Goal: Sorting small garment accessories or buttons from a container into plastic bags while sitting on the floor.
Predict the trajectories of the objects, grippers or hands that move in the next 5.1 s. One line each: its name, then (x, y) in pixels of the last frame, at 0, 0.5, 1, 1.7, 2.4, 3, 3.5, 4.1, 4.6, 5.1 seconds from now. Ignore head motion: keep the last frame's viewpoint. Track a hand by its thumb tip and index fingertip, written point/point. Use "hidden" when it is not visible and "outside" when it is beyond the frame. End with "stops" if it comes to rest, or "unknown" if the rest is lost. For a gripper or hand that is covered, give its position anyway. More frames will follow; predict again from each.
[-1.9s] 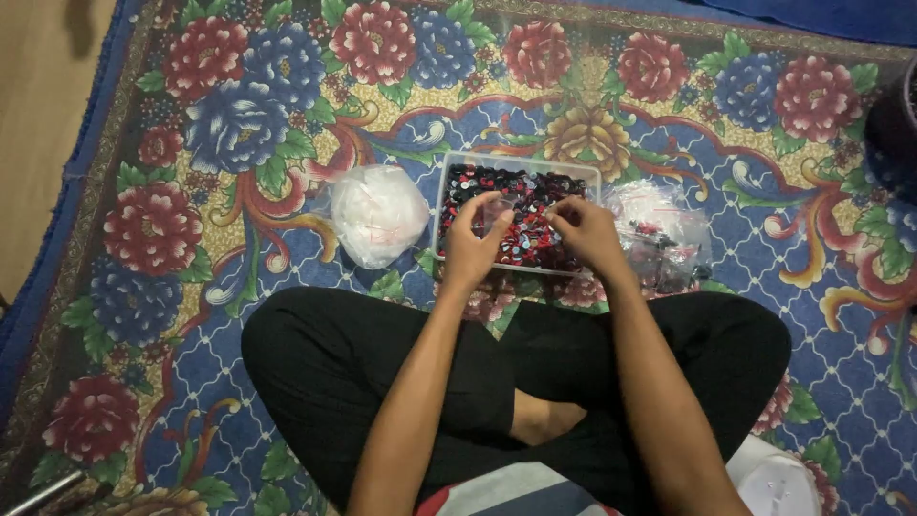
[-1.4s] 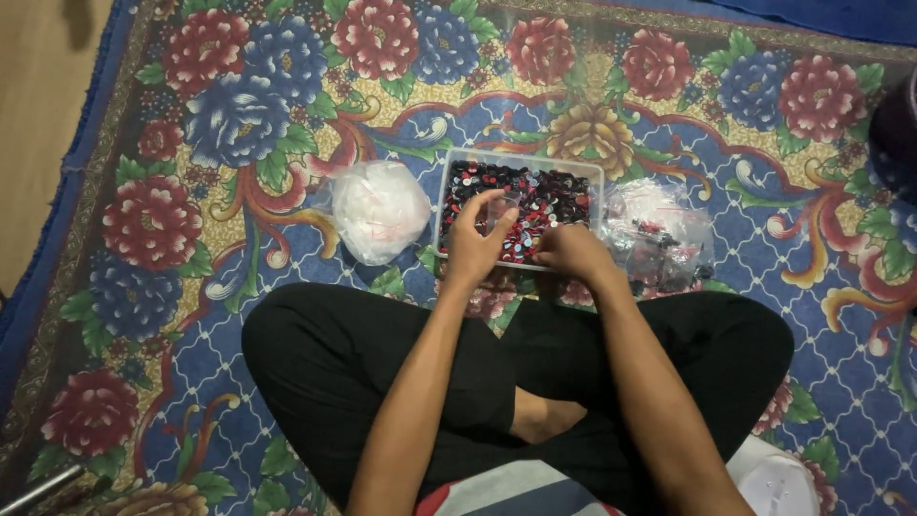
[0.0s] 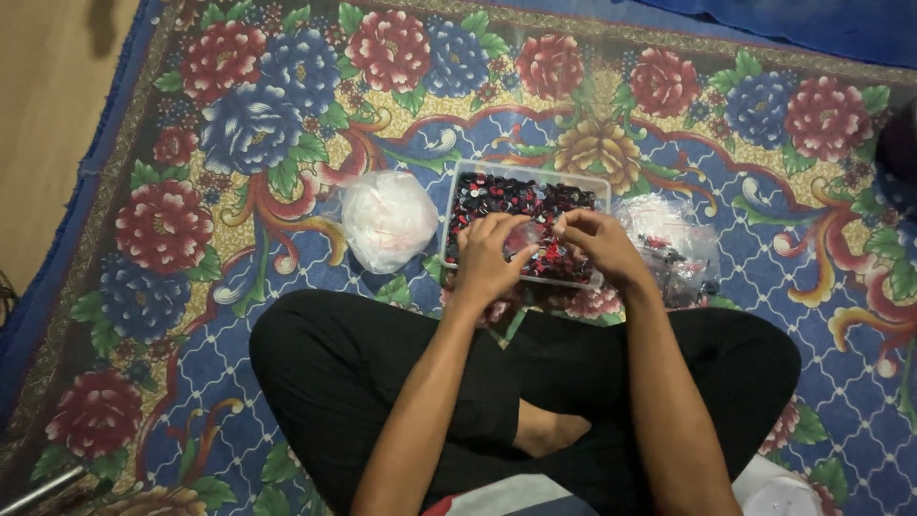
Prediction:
small clear zip bag: (524, 236) (529, 237) (503, 224) (509, 229) (529, 237) (525, 233) (525, 236) (534, 238) (538, 240) (541, 232)
left hand: (534, 252)/(528, 220) (535, 254)/(533, 223) (523, 225)/(509, 207) (528, 234)/(516, 211) (539, 257)/(536, 220) (542, 246)/(529, 209) (528, 229)/(528, 227) (537, 231)/(535, 227) (530, 227)/(534, 225) (530, 225)/(534, 223)
right hand: (555, 232)/(555, 229) (549, 238)/(549, 231) (543, 274)/(548, 269) (557, 250)/(552, 244) (544, 238)/(544, 228) (541, 229)/(544, 217) (535, 234)/(537, 225) (538, 235)/(537, 226) (549, 229)/(548, 224) (552, 221)/(553, 221)

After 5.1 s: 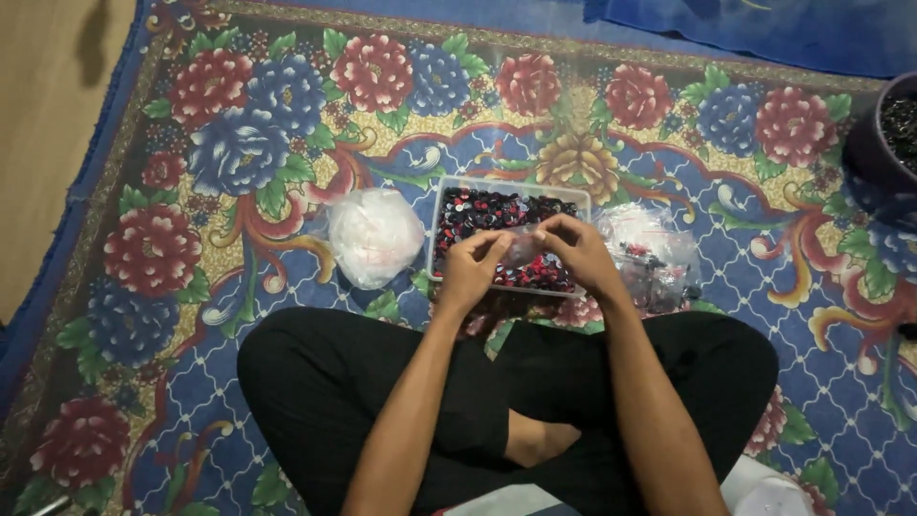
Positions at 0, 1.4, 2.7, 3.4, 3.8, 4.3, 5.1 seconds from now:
small clear zip bag: (521, 245) (670, 251) hidden hidden hidden hidden hidden
small clear zip bag: hidden hidden (352, 215) (512, 253) (515, 250) (510, 248) (512, 262)
left hand: (510, 238)/(514, 236) (372, 235)/(371, 231) (360, 222)/(359, 212) (509, 265)/(507, 255) (510, 255)/(506, 246) (498, 243)/(501, 252) (513, 257)/(508, 263)
right hand: (531, 233)/(533, 234) (685, 242)/(689, 233) (671, 223)/(677, 216) (521, 261)/(519, 245) (528, 251)/(530, 239) (531, 253)/(536, 228) (507, 282)/(516, 253)

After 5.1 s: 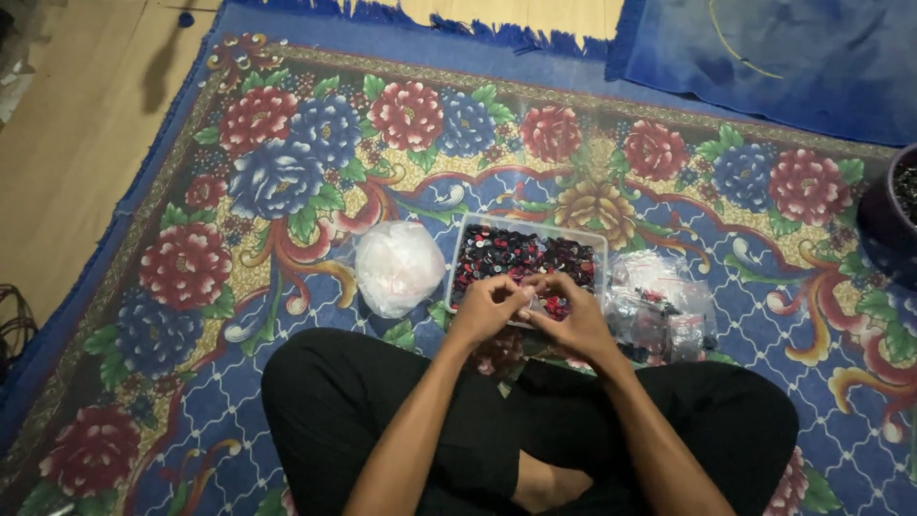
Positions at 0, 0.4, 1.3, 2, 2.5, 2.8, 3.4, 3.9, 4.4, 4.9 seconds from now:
small clear zip bag: (529, 298) (525, 301) (529, 293) (531, 290) (527, 290) (525, 286) (485, 262) (480, 263) (483, 265) (510, 284)
left hand: (530, 293)/(525, 299) (522, 292)/(524, 301) (532, 290)/(529, 279) (531, 283)/(524, 268) (533, 284)/(526, 271) (521, 272)/(516, 264) (489, 251)/(487, 248) (487, 253)/(484, 251) (493, 255)/(489, 255) (526, 293)/(517, 272)
right hand: (523, 317)/(533, 289) (519, 320)/(523, 278) (527, 310)/(534, 279) (527, 307)/(532, 269) (523, 314)/(528, 273) (510, 320)/(521, 270) (552, 290)/(554, 268) (544, 291)/(537, 282) (536, 289)/(535, 281) (543, 279)/(543, 274)

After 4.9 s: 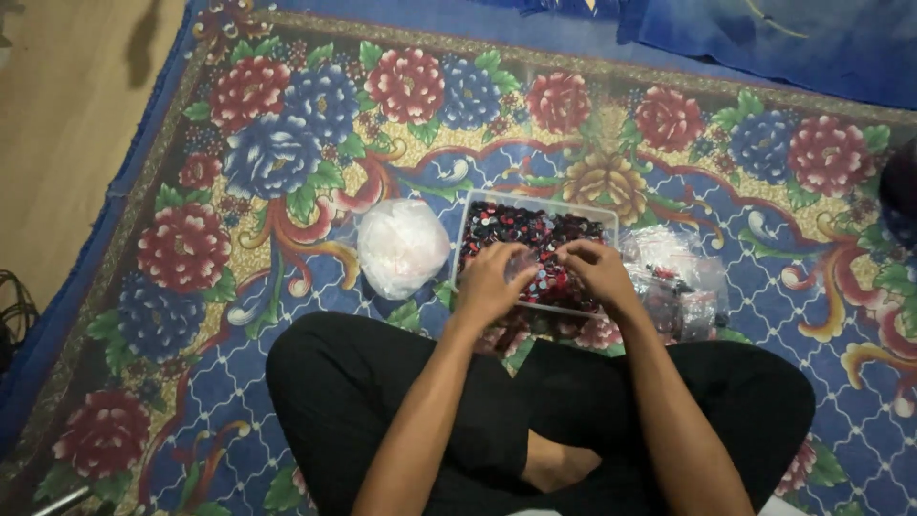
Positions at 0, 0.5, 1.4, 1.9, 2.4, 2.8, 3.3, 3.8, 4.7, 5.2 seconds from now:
left hand: (537, 273)/(528, 252) (539, 278)/(536, 252) (521, 251)/(516, 242) (525, 255)/(519, 247) (525, 259)/(519, 249) (526, 259)/(518, 250) (526, 260)/(518, 252) (536, 275)/(531, 252) (523, 245)/(518, 238) (525, 246)/(517, 238)
right hand: (556, 258)/(554, 252) (553, 259)/(550, 253) (550, 260)/(547, 252) (548, 262)/(546, 246) (547, 259)/(548, 247) (547, 251)/(547, 246) (562, 248)/(564, 244) (553, 246)/(553, 237) (577, 240)/(575, 236) (555, 258)/(555, 249)

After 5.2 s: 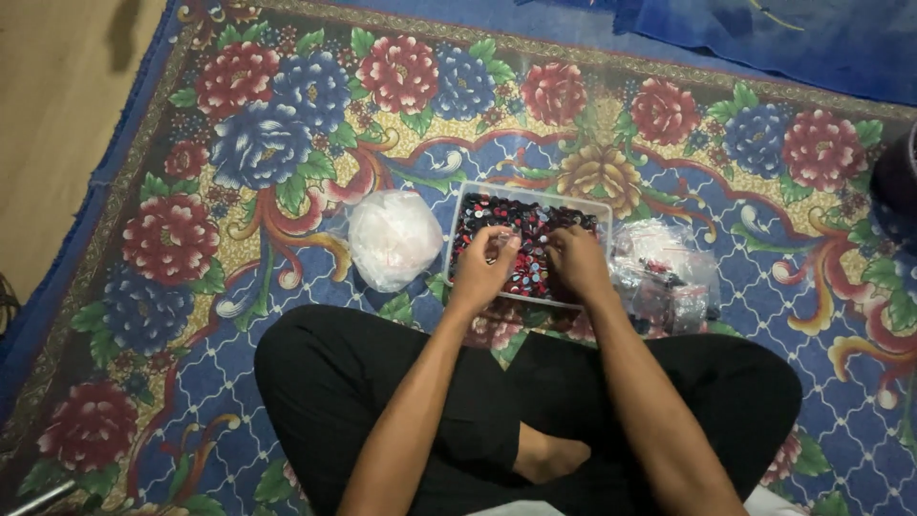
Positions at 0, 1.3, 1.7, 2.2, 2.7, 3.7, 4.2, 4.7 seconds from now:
small clear zip bag: (502, 245) (518, 252) (502, 243) (504, 247) (525, 258) (490, 238) (503, 243) (527, 260)
left hand: (518, 239)/(510, 231) (533, 263)/(525, 242) (517, 239)/(511, 231) (519, 247)/(512, 236) (532, 271)/(528, 243) (506, 232)/(500, 222) (519, 241)/(510, 229) (535, 273)/(534, 246)

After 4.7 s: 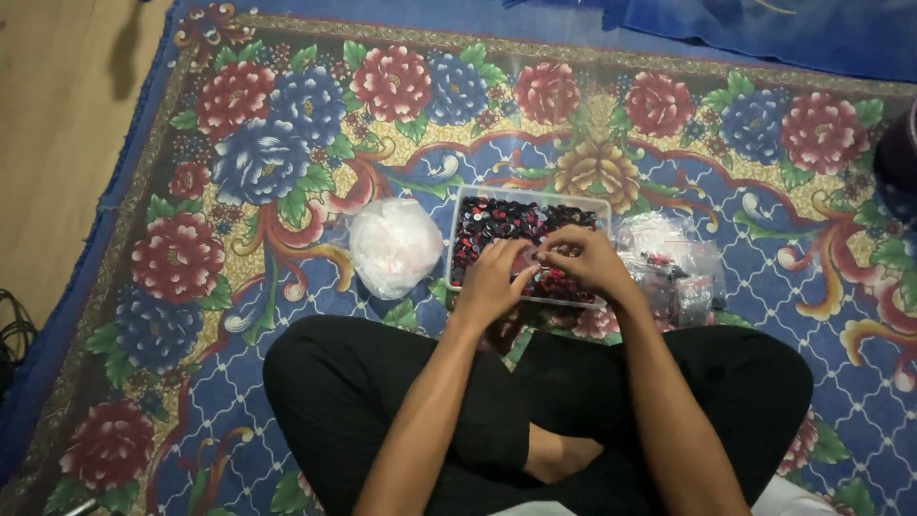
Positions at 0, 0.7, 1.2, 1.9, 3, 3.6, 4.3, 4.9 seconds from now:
small clear zip bag: (526, 259) (494, 243) (496, 244) (525, 257) (501, 251) (504, 251) (524, 266) (525, 266)
left hand: (534, 272)/(531, 245) (514, 240)/(506, 228) (515, 240)/(506, 230) (533, 266)/(526, 243) (519, 248)/(510, 236) (521, 248)/(511, 237) (535, 277)/(529, 252) (537, 275)/(531, 253)
right hand: (543, 260)/(540, 252) (547, 237)/(547, 231) (538, 239)/(546, 237) (551, 241)/(550, 234) (573, 282)/(572, 277) (566, 283)/(569, 281) (558, 260)/(553, 255) (564, 253)/(562, 250)

